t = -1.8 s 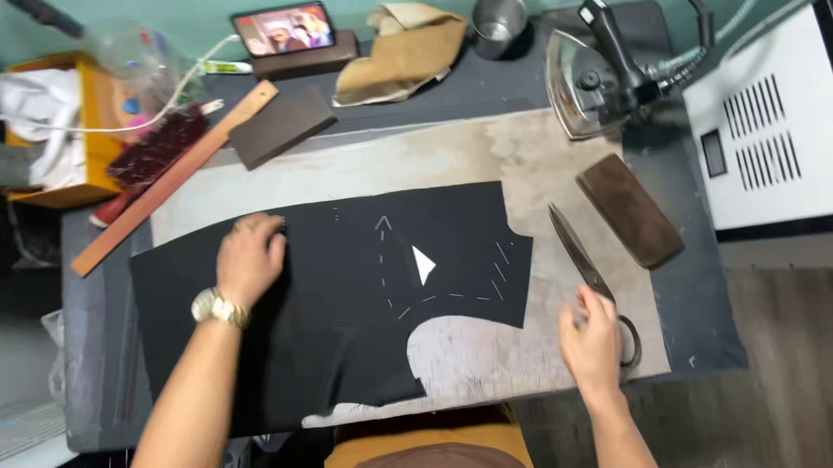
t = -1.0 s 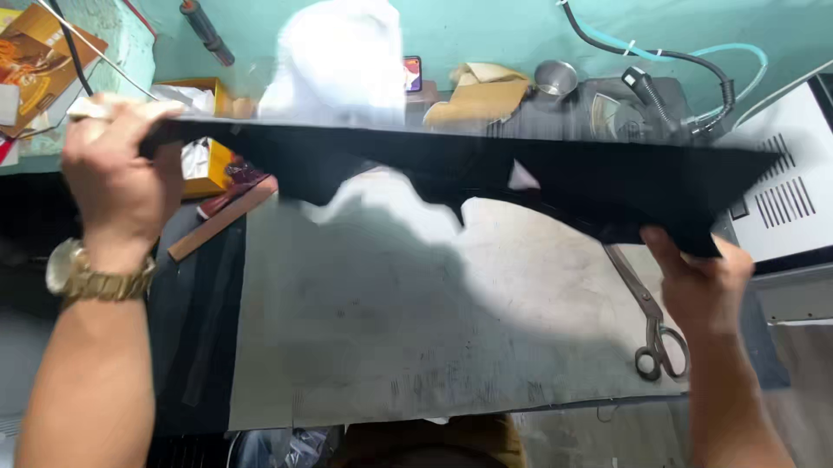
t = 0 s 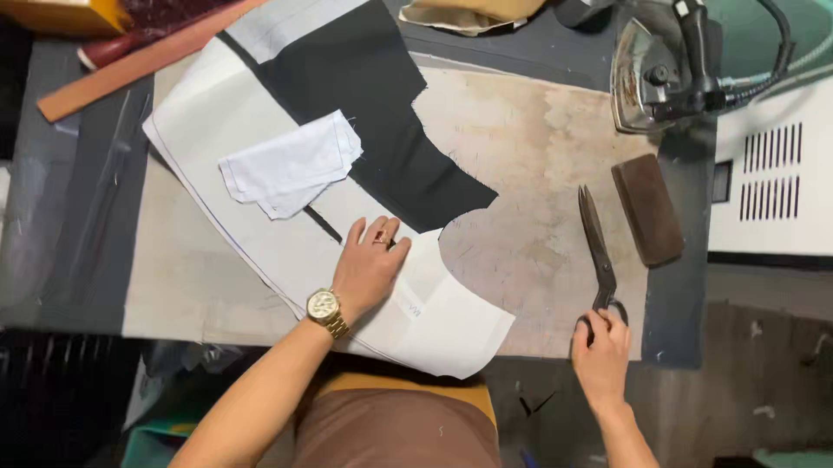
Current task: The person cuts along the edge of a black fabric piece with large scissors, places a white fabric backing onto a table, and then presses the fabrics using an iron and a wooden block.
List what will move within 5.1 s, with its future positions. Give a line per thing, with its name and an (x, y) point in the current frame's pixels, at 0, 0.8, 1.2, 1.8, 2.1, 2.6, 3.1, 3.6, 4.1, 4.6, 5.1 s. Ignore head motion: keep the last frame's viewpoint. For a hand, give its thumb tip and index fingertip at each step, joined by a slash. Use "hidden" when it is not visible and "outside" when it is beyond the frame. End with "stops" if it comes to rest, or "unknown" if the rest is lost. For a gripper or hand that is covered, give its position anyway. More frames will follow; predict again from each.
large tailor's scissors: (603, 270) (522, 269) (515, 263) (505, 230) (503, 227) (496, 221) (489, 216) (489, 220) (563, 200) (588, 202) (591, 208)
thin white fabric trimming: hidden hidden hidden hidden hidden hidden (417, 231) (417, 231) (405, 218) hidden hidden
left hand: (383, 254)/(399, 245) (380, 282)/(378, 271) (379, 282)/(376, 272) (385, 279)/(379, 269) (385, 278)/(379, 268) (387, 278)/(381, 267) (387, 277)/(381, 266) (387, 277)/(381, 266) (388, 223)/(389, 230) (324, 366)/(302, 354) (283, 332)/(285, 321)
right hand: (582, 326)/(585, 311) (541, 307)/(555, 298) (542, 297)/(537, 267) (536, 257)/(538, 227) (539, 252)/(541, 228) (530, 245)/(531, 217) (526, 233)/(530, 215) (520, 244)/(528, 225) (577, 242)/(586, 231) (591, 253)/(610, 246) (488, 377)/(513, 396)

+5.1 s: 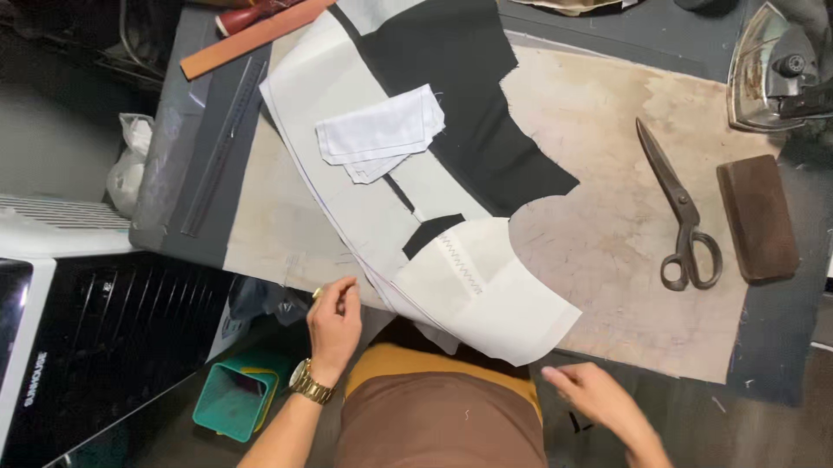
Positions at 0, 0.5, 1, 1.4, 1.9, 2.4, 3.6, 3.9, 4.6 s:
black jacket panel with white backing and folded pocket: (410, 175) (436, 197) (459, 191) (481, 235) outside outside outside outside outside
left hand: (353, 290)/(356, 281) (399, 286)/(406, 278) (451, 313)/(463, 313) (470, 410)/(522, 359) outside outside outside unknown
right hand: (542, 370)/(567, 395) (582, 353)/(573, 351) (575, 356)/(555, 354) (547, 392)/(537, 433) outside outside outside outside outside

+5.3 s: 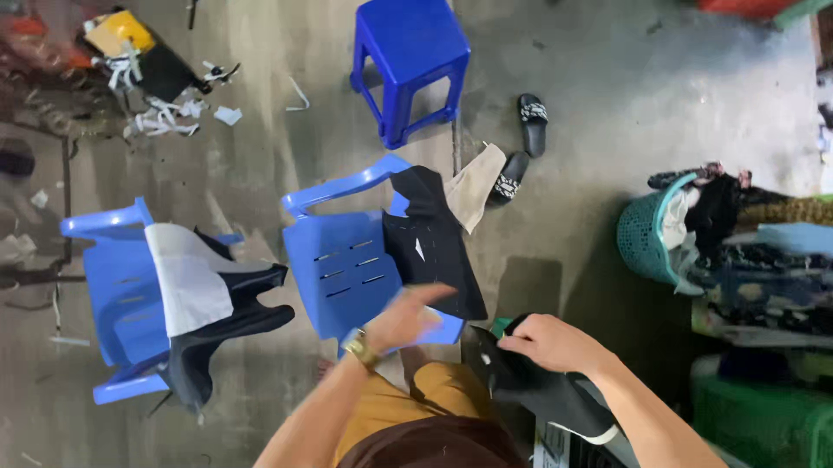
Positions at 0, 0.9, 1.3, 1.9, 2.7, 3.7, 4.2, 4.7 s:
black jacket panel with white backing and square pocket: (540, 390) outside outside outside outside outside outside outside
left hand: (436, 323)/(444, 290) outside outside outside outside outside outside outside
right hand: (499, 341)/(538, 354) outside outside outside outside outside outside outside

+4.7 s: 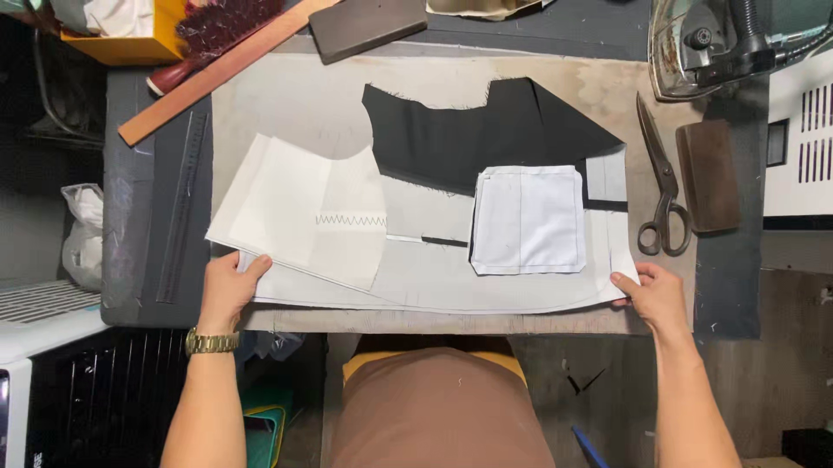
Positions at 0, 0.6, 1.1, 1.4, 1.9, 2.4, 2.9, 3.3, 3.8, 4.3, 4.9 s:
scorched tan pressing cloth: (484, 8) (484, 8) (484, 8) (484, 8) (484, 8) (484, 8) (484, 8) outside outside outside (552, 64)
left hand: (262, 261)/(253, 267) (378, 174)/(382, 167) (396, 137)/(407, 118) (464, 172)/(477, 158) (427, 208)/(439, 188) (480, 249)/(477, 221) (523, 224)/(534, 208) (458, 3)/outside outside outside (478, 45)/(454, 63)
right hand: (615, 273)/(630, 266) (563, 141)/(573, 121) (482, 141)/(487, 120) (566, 103)/(576, 81) (519, 221)/(530, 205) (593, 197)/(601, 186) (591, 201)/(587, 189) (671, 88)/(692, 69) (647, 31)/(673, 1) (526, 53)/(568, 16) (689, 127)/(683, 113)

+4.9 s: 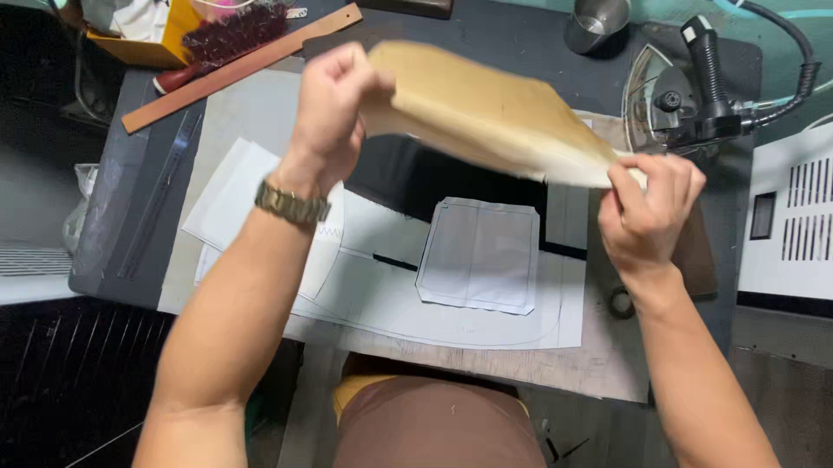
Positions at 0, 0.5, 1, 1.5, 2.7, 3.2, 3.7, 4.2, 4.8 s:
black jacket panel with white backing and square pocket: (391, 241) (391, 241) (391, 241) (373, 239) (361, 214) stops
brown wooden block with rounded corners: (695, 260) (695, 260) (675, 231) (682, 241) stops
scorched tan pressing cloth: (484, 110) (492, 241) stops
left hand: (393, 84)/(366, 97) (385, 267)/(385, 266) (352, 244)/(344, 211) (220, 244)/(197, 237) (313, 192)/(323, 184) (279, 234)/(283, 228) (332, 241)/(351, 225) (340, 251)/(357, 227) (457, 268)/(470, 235)
right hand: (622, 185)/(613, 171) (562, 328)/(573, 302) (656, 243)/(684, 229) (514, 253)/(514, 241) (340, 251)/(342, 244) (352, 253)/(347, 241) (357, 262)/(357, 255) (397, 266)/(400, 256) (500, 263)/(511, 253)

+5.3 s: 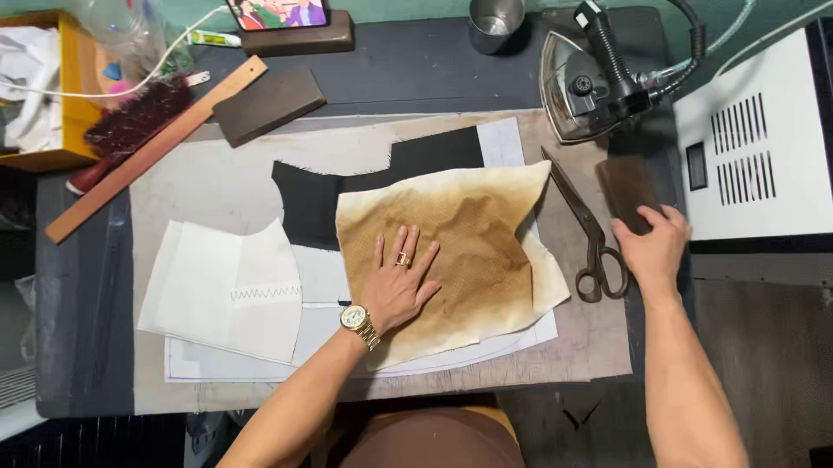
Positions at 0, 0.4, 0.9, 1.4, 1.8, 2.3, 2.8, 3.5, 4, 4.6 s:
brown wooden block with rounded corners: (630, 198) (471, 303) (401, 252) (420, 339) (279, 312) (206, 291) (217, 312) (220, 291) (228, 294) (228, 292)
scorched tan pressing cloth: (449, 257) (449, 257) (449, 257) (449, 257) (449, 257) (449, 257) (422, 275) (379, 298) stops
steam iron with black handle: (592, 85) (592, 85) (592, 85) (607, 107) (556, 268) (540, 323) (562, 284) (409, 280) (400, 328) (408, 256)
left hand: (439, 286)/(436, 246) (469, 333)/(471, 278) (409, 282)/(390, 255) (416, 361)/(415, 329) (290, 344)/(268, 313) (230, 304)/(204, 287) (490, 363)/(499, 332) (252, 309)/(229, 282) (253, 314)/(234, 288) (252, 313)/(234, 288)
right hand: (612, 229)/(639, 214) (481, 320)/(473, 293) (592, 124)/(608, 78) (605, 93)/(629, 59) (556, 205)/(563, 220) (537, 278)/(547, 301) (545, 253)/(556, 253) (372, 261)/(411, 266) (376, 294)/(405, 306) (385, 216)/(417, 230)

